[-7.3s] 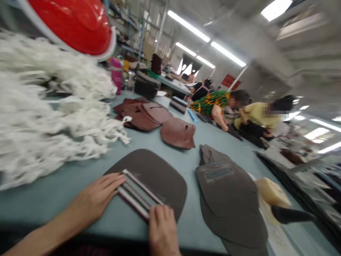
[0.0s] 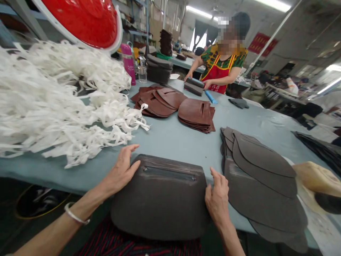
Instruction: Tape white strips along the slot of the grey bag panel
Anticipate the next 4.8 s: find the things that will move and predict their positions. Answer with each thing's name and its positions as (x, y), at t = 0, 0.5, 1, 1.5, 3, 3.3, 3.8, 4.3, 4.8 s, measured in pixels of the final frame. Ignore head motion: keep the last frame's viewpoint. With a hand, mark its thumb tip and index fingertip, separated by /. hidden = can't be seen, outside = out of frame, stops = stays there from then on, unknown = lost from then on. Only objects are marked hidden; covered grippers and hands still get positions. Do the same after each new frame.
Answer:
grey slotted bag panel: (161, 198) (164, 188) (160, 172) (161, 173) (157, 177) stops
white tape strip: hidden hidden hidden hidden hidden hidden hidden (145, 110) (187, 135)
left hand: (139, 160)/(139, 145) (131, 175)/(143, 167) (128, 175)/(140, 168) (125, 169)/(133, 168) (100, 140)/(104, 137) (107, 141)/(111, 136) (119, 129)/(121, 129) (136, 124)/(137, 122) (139, 122)/(140, 120)

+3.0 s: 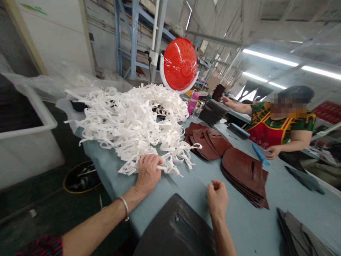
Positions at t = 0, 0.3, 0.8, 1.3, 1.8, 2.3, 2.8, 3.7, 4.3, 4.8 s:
white tape strip: hidden hidden hidden (204, 155) (246, 209) (239, 207) (254, 224) outside outside outside
left hand: (157, 165)/(161, 164) (162, 169)/(167, 166) (180, 167)/(181, 167) (185, 159)/(186, 157) (192, 162)/(192, 160) (222, 196)/(219, 192) (209, 168)/(207, 167) (186, 225)/(179, 236) (189, 248)/(182, 254) (180, 218)/(174, 223)
right hand: (210, 184)/(211, 182) (210, 157)/(208, 160) (205, 152)/(203, 156) (219, 161)/(215, 162) (276, 204)/(270, 205) (261, 200)/(249, 189) (267, 230)/(266, 243) outside outside outside

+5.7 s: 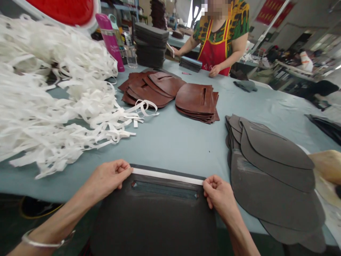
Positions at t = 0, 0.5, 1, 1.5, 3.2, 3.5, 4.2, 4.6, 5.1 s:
grey slotted bag panel: (157, 219) (157, 219) (157, 219) (157, 219) hidden hidden (156, 193) (152, 203) (161, 205)
white tape strip: (167, 176) (172, 177) (167, 176) (168, 177) hidden hidden (171, 165) (180, 173) (169, 166)
left hand: (133, 169)/(128, 175) (130, 169)/(128, 173) (131, 169)/(126, 173) (123, 186)/(143, 171) unknown

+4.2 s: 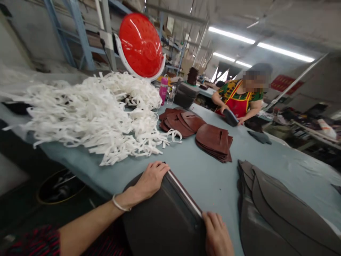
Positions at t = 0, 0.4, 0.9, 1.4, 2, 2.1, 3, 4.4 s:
grey slotted bag panel: (163, 219) (156, 228) (163, 236) (163, 212) (158, 213) stops
white tape strip: (184, 192) (190, 204) (183, 192) (182, 191) (175, 186) stops
white tape strip: hidden hidden hidden hidden hidden hidden (151, 151) (182, 172)
left hand: (161, 175)/(171, 171) (162, 176)/(170, 171) (160, 176)/(169, 171) (155, 178)/(162, 176) (145, 154)/(150, 152) (145, 153)/(148, 153) (144, 150)/(146, 150) (155, 163)/(165, 158)
right hand: (211, 229)/(199, 217) (173, 182)/(170, 176) (204, 230)/(199, 216) (191, 191)/(191, 195) (168, 152)/(165, 153) (180, 152)/(177, 151) (150, 153)/(152, 152) (199, 174)/(202, 177)

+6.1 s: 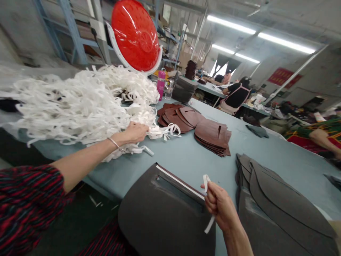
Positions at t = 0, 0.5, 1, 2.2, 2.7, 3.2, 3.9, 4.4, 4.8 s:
white tape strip: (210, 203) (184, 194) (182, 211) (177, 212) (175, 208) (197, 176) (192, 184) (198, 184) (204, 187)
left hand: (146, 132)/(148, 132) (187, 184)/(189, 187) (176, 177)/(173, 180) (184, 195)/(184, 195) (182, 192)/(182, 192) (178, 196)/(179, 199) (181, 194)/(186, 198) (179, 200)/(184, 204) (173, 204)/(174, 210)
right hand: (209, 182)/(202, 189) (188, 187)/(184, 199) (192, 201)/(183, 202) (192, 197)/(186, 194) (185, 199)/(183, 194) unknown

